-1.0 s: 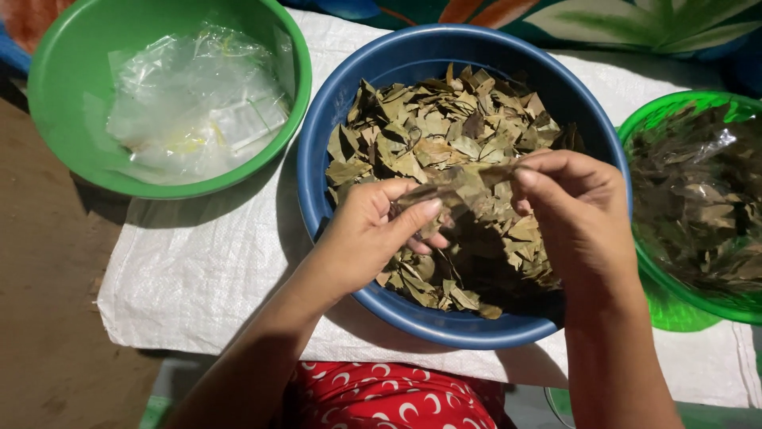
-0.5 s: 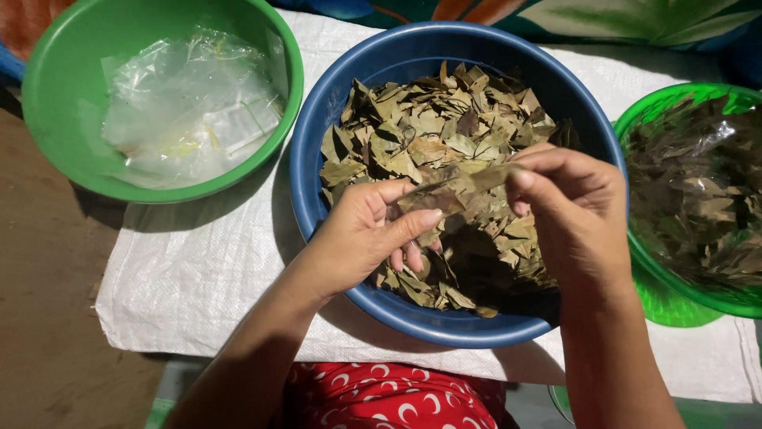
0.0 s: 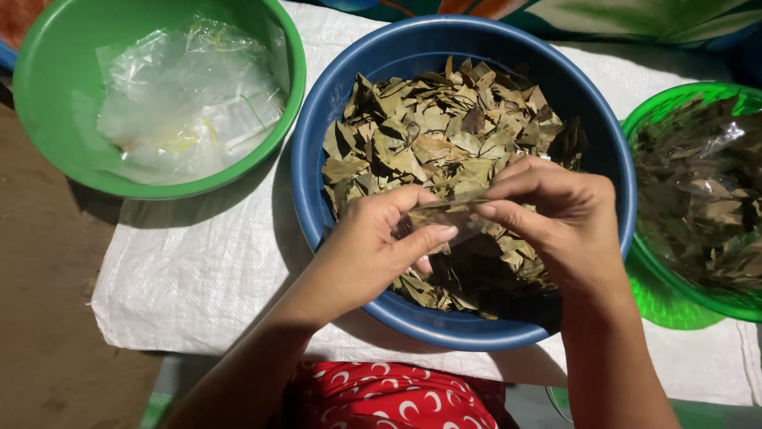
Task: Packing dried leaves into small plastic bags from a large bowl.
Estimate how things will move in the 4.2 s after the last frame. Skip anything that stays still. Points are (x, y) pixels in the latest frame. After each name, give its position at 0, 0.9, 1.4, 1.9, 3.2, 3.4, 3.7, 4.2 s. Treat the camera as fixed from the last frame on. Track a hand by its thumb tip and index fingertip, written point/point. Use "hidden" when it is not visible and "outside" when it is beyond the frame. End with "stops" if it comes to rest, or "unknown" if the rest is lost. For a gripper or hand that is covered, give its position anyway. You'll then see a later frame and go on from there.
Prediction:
left hand: (449, 235)/(455, 223) (451, 237)/(468, 205) (418, 207)/(433, 201) (416, 202)/(431, 193) (444, 221)/(463, 206) (445, 224)/(461, 208) (442, 227)/(454, 211) (451, 240)/(448, 155)
right hand: (480, 210)/(484, 198) (465, 227)/(443, 246) (493, 201)/(477, 187) (476, 225)/(486, 214) (474, 218)/(473, 206) (471, 221)/(468, 206) (458, 225)/(460, 221) (460, 239)/(473, 205)

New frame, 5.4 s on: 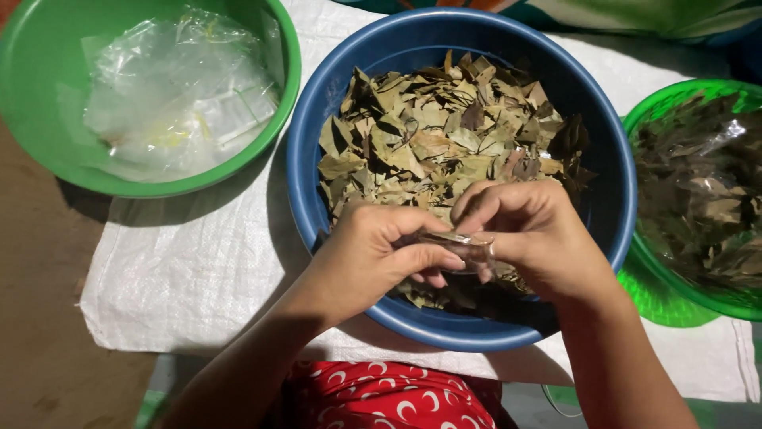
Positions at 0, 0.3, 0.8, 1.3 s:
small clear plastic bag of dried leaves: (457, 247) (447, 239) (434, 219) (471, 216)
left hand: (460, 261)/(471, 247) (438, 239)/(449, 234) (440, 230)/(453, 199) (445, 246)/(444, 192)
right hand: (461, 249)/(463, 242) (487, 249)/(457, 223) (473, 207)/(461, 206) (497, 221)/(497, 204)

